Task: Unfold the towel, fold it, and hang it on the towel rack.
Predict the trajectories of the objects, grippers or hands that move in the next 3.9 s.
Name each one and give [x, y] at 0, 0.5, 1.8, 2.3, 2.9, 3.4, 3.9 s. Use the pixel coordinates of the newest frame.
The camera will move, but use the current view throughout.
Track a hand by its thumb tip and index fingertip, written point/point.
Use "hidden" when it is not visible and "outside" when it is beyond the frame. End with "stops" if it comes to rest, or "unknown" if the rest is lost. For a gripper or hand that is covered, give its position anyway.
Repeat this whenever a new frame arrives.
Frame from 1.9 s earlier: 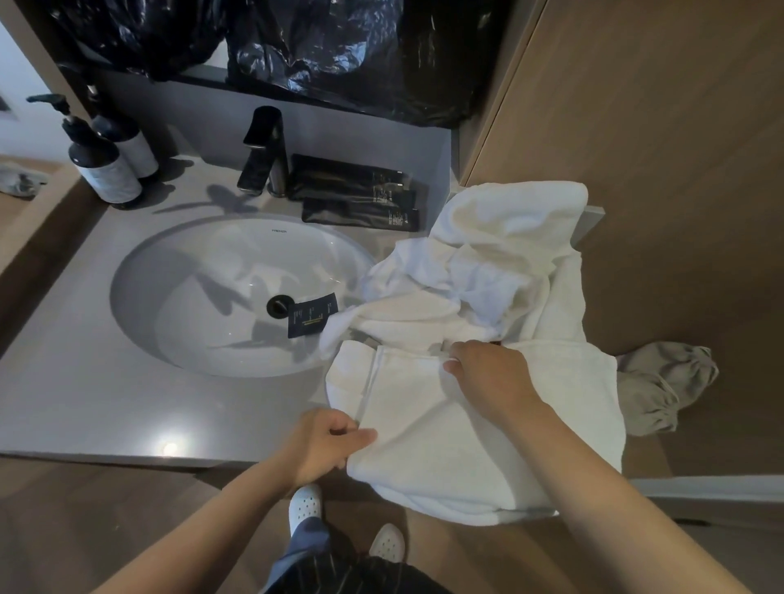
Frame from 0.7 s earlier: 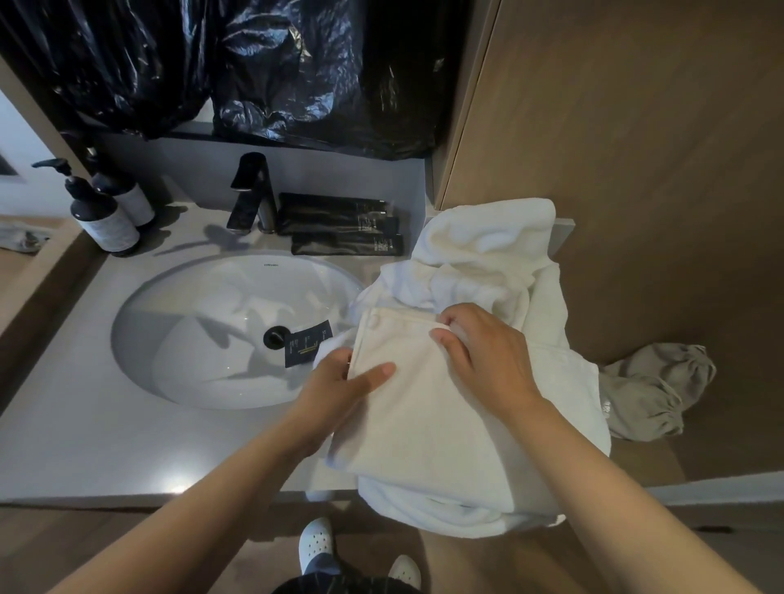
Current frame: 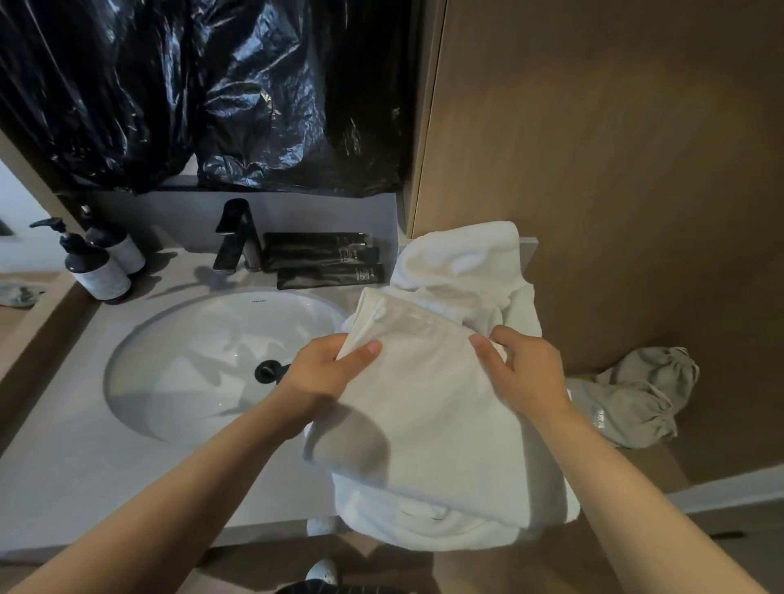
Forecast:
small white hand towel: [435, 410] [478, 316] outside outside outside outside hidden
left hand: [377, 338]/[378, 363] [446, 224]/[455, 237] outside outside outside unknown
right hand: [478, 333]/[501, 362] [542, 240]/[536, 236] outside outside unknown

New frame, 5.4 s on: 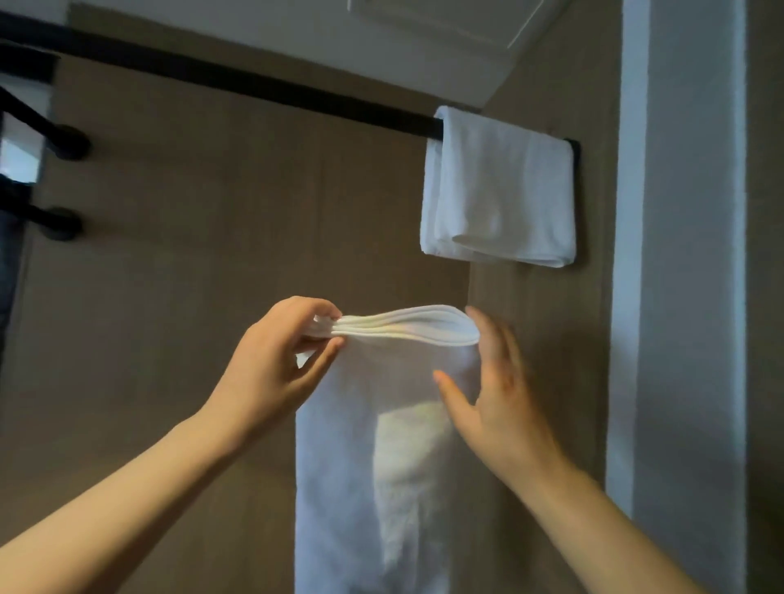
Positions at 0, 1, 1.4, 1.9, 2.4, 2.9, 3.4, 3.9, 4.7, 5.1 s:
small white hand towel: [382, 459] [324, 304] [342, 239] [357, 235] [353, 233] [351, 235] [347, 238] [346, 237] [353, 188] [351, 193]
left hand: [340, 341]/[340, 322] [277, 192]/[284, 154] [313, 124]/[307, 55] [339, 71]/[331, 26] [349, 132]/[296, 127] [330, 113]/[308, 124] [317, 107]/[306, 124] [317, 108]/[308, 124] [304, 53]/[295, 48] [312, 63]/[282, 76]
right hand: [438, 373]/[470, 312] [370, 227]/[410, 151] [388, 127]/[422, 57] [391, 83]/[408, 70] [382, 82]/[399, 119] [382, 76]/[420, 101] [398, 84]/[423, 100] [423, 145]/[414, 177] [417, 82]/[442, 89] [395, 81]/[417, 135]

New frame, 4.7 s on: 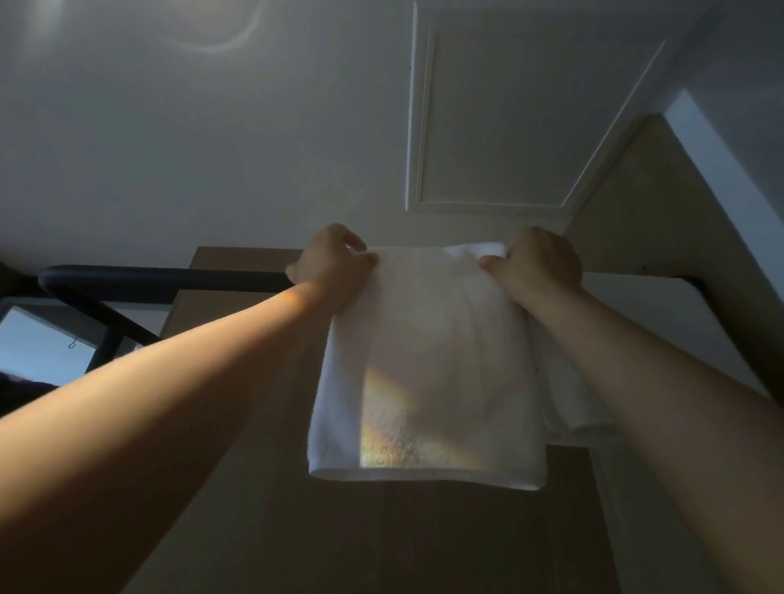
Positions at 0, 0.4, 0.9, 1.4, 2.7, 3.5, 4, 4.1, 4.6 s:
small white hand towel: [429, 365] [427, 371] [427, 374] [436, 346] [437, 346] [430, 349] stops
left hand: [370, 249]/[362, 246] [378, 255]/[350, 270] [377, 290]/[361, 326] [372, 275]/[353, 306] [404, 355]/[393, 371] [386, 376]/[376, 408] [385, 409]/[370, 415] [376, 415]/[364, 412] [434, 308]/[349, 304]
right hand: [483, 252]/[510, 253] [461, 256]/[493, 300] [497, 262]/[506, 264] [503, 268]/[511, 300] [483, 359]/[495, 388] [485, 381]/[478, 396] [477, 407]/[489, 418] [479, 408]/[494, 425] [475, 422]/[488, 416]

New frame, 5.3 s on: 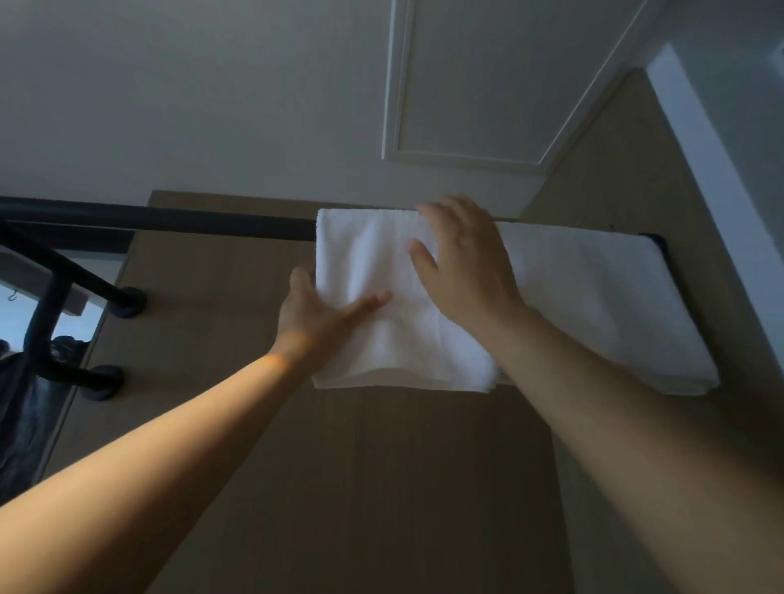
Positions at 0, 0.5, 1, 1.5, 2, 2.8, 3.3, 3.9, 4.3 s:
left hand: [391, 289]/[331, 277] [387, 303]/[359, 292] [386, 303]/[365, 296] [366, 436]/[342, 415] outside unknown
right hand: [417, 239]/[427, 217] [417, 220]/[440, 232] [423, 286]/[438, 234] [420, 461]/[411, 436] outside unknown

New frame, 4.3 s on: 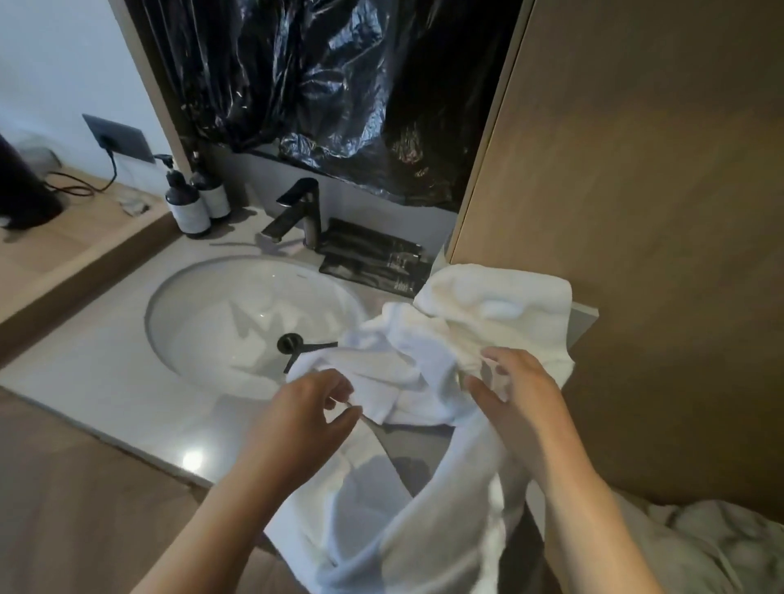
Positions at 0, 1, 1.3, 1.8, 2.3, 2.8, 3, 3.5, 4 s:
large white towel: [429, 398] [429, 387] [434, 387] [423, 380] [436, 288] [439, 397] [437, 403] [447, 414] [422, 388]
left hand: [358, 405]/[351, 397] [415, 344]/[423, 307] [423, 347]/[429, 295] [426, 319]/[414, 314] [460, 166]/[458, 157] [398, 351]/[405, 335] [395, 383]/[400, 363] [432, 414]/[432, 384] [406, 319]/[404, 325]
right hand: [466, 373]/[475, 348] [444, 361]/[451, 367] [455, 364]/[459, 371] [473, 339]/[471, 347] [594, 160]/[575, 179] [539, 358]/[575, 336] [493, 374]/[495, 361] [494, 410]/[489, 395] [471, 364]/[476, 344]

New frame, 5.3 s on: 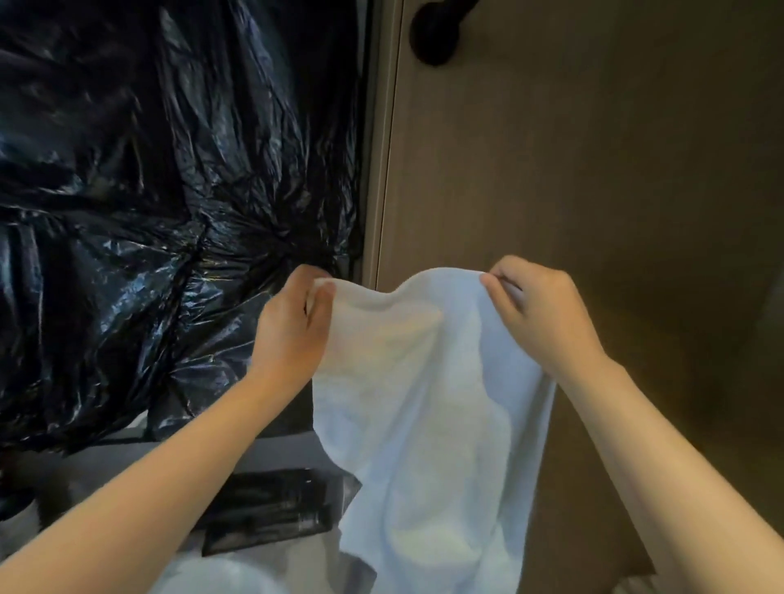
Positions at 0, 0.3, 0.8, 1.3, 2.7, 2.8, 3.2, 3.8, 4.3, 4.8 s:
large white towel: [435, 435] [438, 408] [429, 420] [363, 436] [415, 485] [415, 486] [382, 481] [372, 469] [412, 485] [403, 480]
left hand: [321, 284]/[327, 283] [363, 245]/[372, 249] [406, 250]/[398, 260] [361, 251]/[361, 254] [411, 328]/[412, 304] [419, 331]/[429, 321] [411, 314]/[394, 328] [346, 287]/[334, 295] [402, 335]/[399, 314] [407, 329]/[403, 348]
right hand: [482, 279]/[486, 292] [467, 234]/[468, 255] [440, 254]/[448, 273] [487, 330]/[497, 366] [422, 317]/[427, 338] [425, 314]/[426, 335] [448, 343]/[450, 364] [485, 383]/[475, 396] [457, 327]/[444, 343] [478, 353]/[472, 365]

